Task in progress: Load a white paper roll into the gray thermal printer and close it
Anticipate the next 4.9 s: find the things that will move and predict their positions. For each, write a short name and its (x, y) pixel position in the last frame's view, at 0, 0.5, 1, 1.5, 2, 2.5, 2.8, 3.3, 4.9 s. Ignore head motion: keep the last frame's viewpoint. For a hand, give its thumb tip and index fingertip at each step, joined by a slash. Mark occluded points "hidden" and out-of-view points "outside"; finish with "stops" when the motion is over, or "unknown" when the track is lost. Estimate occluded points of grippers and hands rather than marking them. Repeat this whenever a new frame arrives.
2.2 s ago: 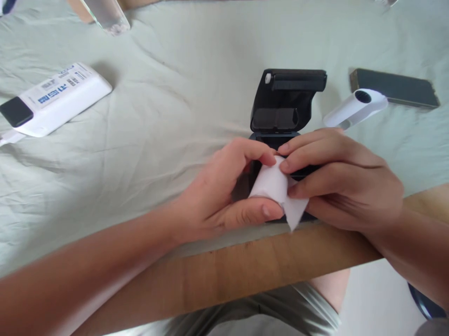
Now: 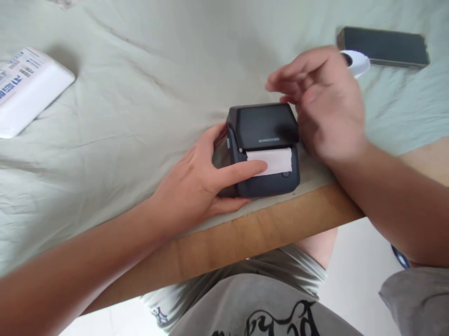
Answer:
gray thermal printer: (263, 152) (263, 153) (259, 152) (255, 159) (253, 156) (254, 157) (255, 157) (259, 157) (255, 153)
white paper roll with small core: (269, 161) (259, 167) stops
left hand: (240, 195)/(262, 164) (241, 191)/(247, 133) (247, 200)/(234, 127) (235, 199)/(226, 140) (237, 194)/(229, 142) (240, 198)/(230, 143) (239, 197)/(231, 142) (248, 201)/(239, 149) (246, 205)/(232, 144)
right hand: (298, 93)/(281, 78) (262, 129)/(248, 111) (284, 125)/(256, 114) (282, 127)/(255, 116) (281, 124)/(250, 105) (278, 117)/(264, 93) (291, 76)/(292, 81) (263, 121)/(260, 107) (275, 121)/(296, 110)

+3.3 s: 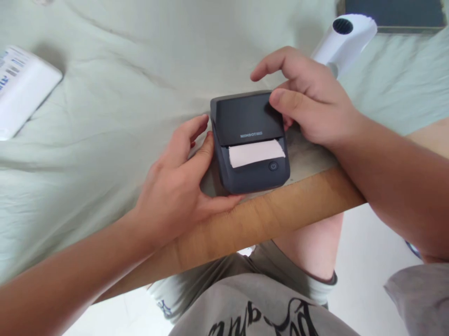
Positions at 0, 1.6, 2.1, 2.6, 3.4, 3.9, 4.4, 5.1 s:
white paper roll with small core: (256, 153) (256, 153) (255, 136) (368, 31) (302, 92) (297, 96) (300, 96) (301, 97)
left hand: (243, 190)/(230, 136) (241, 194)/(222, 131) (243, 196)/(224, 134) (241, 195)/(225, 132) (242, 193)/(223, 132) (238, 188)/(222, 129) (230, 184)/(219, 129) (229, 189)/(221, 129)
right hand: (248, 100)/(249, 89) (257, 94)/(282, 83) (251, 129)/(251, 111) (304, 47)/(303, 42) (288, 114)/(296, 76) (284, 120)/(289, 82) (285, 120)/(292, 84) unknown

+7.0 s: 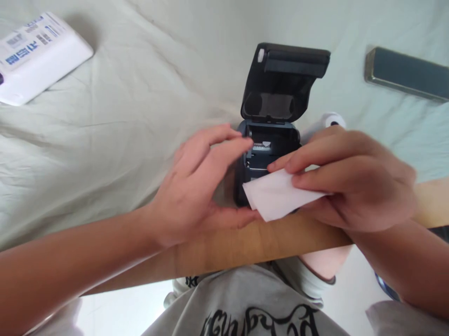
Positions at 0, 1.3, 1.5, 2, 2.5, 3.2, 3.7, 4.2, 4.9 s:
gray thermal printer: (269, 154) (271, 165) (272, 165) (271, 163) (273, 162) (268, 165) (267, 165) (266, 165) (271, 159)
white paper roll with wide black core: (288, 191) (275, 133) (270, 144) (274, 165) (275, 176) (276, 186) stops
left hand: (259, 206)/(254, 152) (255, 197)/(252, 139) (254, 195)/(255, 133) (239, 205)/(265, 171) (242, 200)/(263, 187) (244, 202)/(264, 164) (253, 218)/(245, 142) (250, 216)/(243, 140) (249, 205)/(241, 139)
right hand: (292, 186)/(292, 191) (278, 138)/(289, 146) (284, 140)/(292, 152) (324, 143)/(308, 144) unknown

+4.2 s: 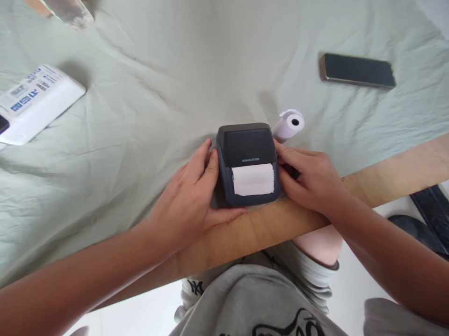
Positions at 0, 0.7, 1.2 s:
left hand: (241, 211)/(224, 146) (241, 203)/(224, 145) (230, 178)/(224, 150)

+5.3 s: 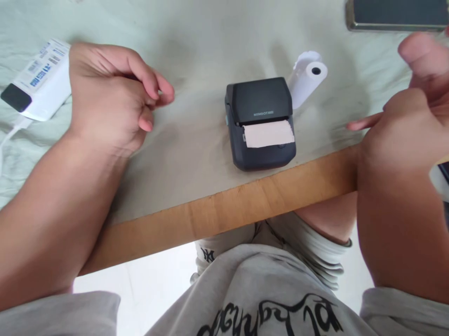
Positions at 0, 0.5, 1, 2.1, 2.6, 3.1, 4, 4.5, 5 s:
white paper roll with wide black core: (269, 134) (269, 134) (269, 134) (269, 134) (269, 134) (269, 134) (256, 112) (376, 32) hidden
left hand: (172, 83)/(161, 80) (157, 84)/(141, 66) (161, 96)/(132, 82) (251, 178)/(233, 108) (255, 179)/(235, 111) (253, 171)/(231, 114) stops
right hand: (386, 90)/(420, 50) (354, 97)/(382, 72) (345, 97)/(359, 69) (291, 145)/(275, 102) (321, 119)/(269, 92) (294, 69)/(276, 70) (264, 121)/(265, 101) (341, 30)/(359, 42) unknown

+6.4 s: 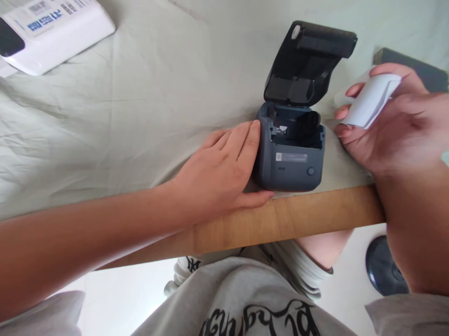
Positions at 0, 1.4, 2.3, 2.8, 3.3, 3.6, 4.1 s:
white paper roll with small core: (370, 101) (291, 149) (297, 162) stops
left hand: (267, 188)/(260, 127) (259, 186)/(285, 163) (264, 190)/(281, 132) (271, 190)/(267, 128) (266, 189)/(257, 126) (265, 189)/(263, 125) (282, 187)/(279, 119)
right hand: (363, 102)/(359, 76) (339, 105)/(346, 60) (303, 136)/(283, 105) (322, 108)/(302, 110) (318, 109)/(292, 108) (318, 109)/(294, 105) (314, 119)/(288, 101)

